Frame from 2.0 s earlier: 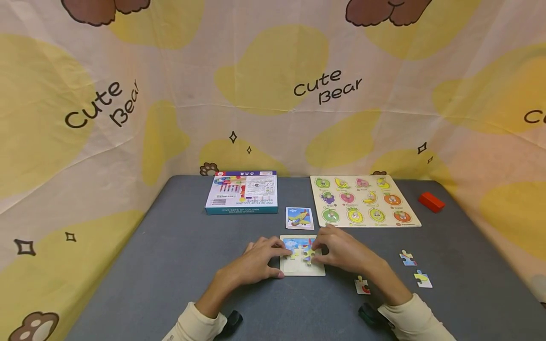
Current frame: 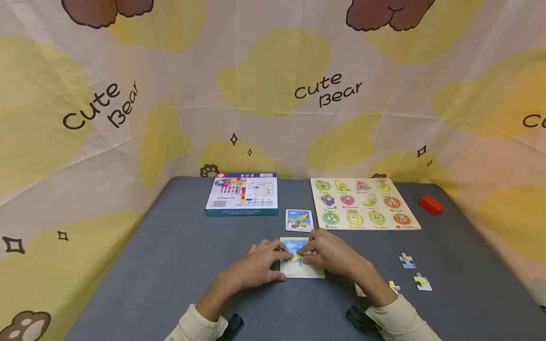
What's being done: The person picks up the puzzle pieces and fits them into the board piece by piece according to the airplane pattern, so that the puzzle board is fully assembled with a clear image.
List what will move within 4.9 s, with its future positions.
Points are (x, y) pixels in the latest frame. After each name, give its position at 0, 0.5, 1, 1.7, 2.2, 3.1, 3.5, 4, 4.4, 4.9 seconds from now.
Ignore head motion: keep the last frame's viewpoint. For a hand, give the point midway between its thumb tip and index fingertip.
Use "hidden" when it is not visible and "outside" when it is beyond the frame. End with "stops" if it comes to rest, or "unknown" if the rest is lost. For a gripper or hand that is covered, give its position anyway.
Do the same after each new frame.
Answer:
blue sky jigsaw piece: (407, 260) (407, 260) (407, 260) (407, 260) (407, 260) (407, 261) (404, 260) (377, 257) (350, 256) (325, 256)
right hand: (299, 258) (299, 257) (315, 254) (366, 254) (397, 259) (406, 266) (403, 265) (375, 263) (349, 262) (324, 261)

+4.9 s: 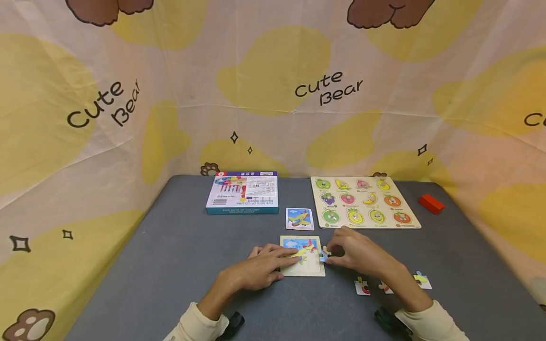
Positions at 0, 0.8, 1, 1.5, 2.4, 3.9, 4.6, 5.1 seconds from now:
blue sky jigsaw piece: (325, 255) (311, 257) stops
right hand: (324, 259) (311, 260) (310, 260) (308, 260) (306, 260) (310, 264) (310, 258) (312, 261)

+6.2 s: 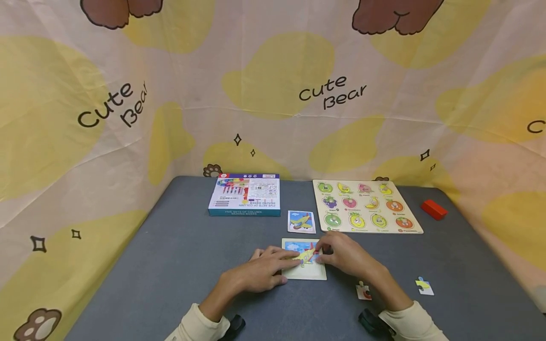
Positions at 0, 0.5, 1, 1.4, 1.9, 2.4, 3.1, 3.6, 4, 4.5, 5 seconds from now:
white and red corner jigsaw piece: (363, 292) (363, 292) (363, 292) (363, 292) (363, 292) (364, 292) (363, 292) (346, 285) (326, 271) (304, 267) (293, 267)
left hand: (293, 271) (304, 274) (303, 274) (302, 273) (290, 268) (285, 267) stops
right hand: (313, 257) (314, 256) (315, 257) (323, 266) (350, 285) (365, 297) (362, 299) (345, 290) (326, 276) (303, 269) (293, 268)

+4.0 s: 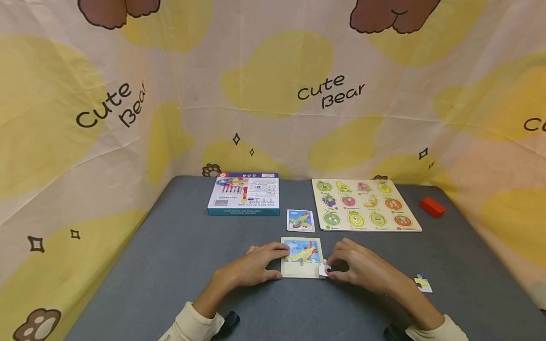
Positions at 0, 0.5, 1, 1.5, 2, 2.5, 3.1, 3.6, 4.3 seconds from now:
white and red corner jigsaw piece: (325, 269) (303, 266) (292, 266) stops
right hand: (325, 274) (302, 268) (292, 267) (290, 268) (286, 268) (287, 269) (291, 266) (292, 265) (330, 267)

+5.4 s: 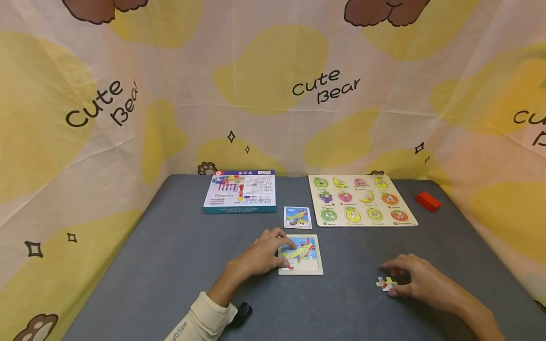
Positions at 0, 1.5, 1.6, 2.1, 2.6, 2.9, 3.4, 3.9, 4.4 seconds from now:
yellow, red and white jigsaw piece: (387, 283) (375, 278) (369, 275) (336, 266) (310, 263) (302, 264) stops
right hand: (381, 283) (377, 284) (370, 281) (337, 271) (312, 266) (304, 266) (301, 267) (297, 268) (295, 268)

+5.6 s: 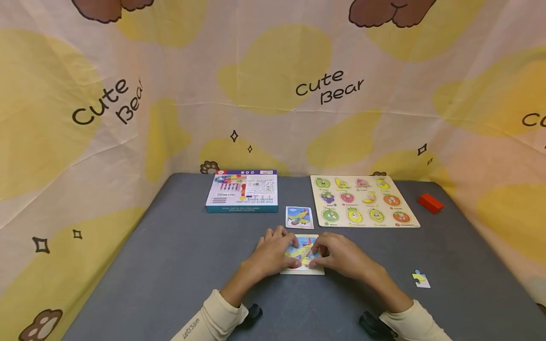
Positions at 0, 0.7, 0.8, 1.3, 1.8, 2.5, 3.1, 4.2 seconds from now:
yellow, blue and white corner jigsaw piece: (421, 279) (421, 279) (421, 279) (421, 279) (421, 278) (421, 279) (404, 273) (332, 257)
right hand: (309, 260) (359, 267) (367, 267) (402, 273) (419, 282) (423, 284) (404, 279) (331, 263)

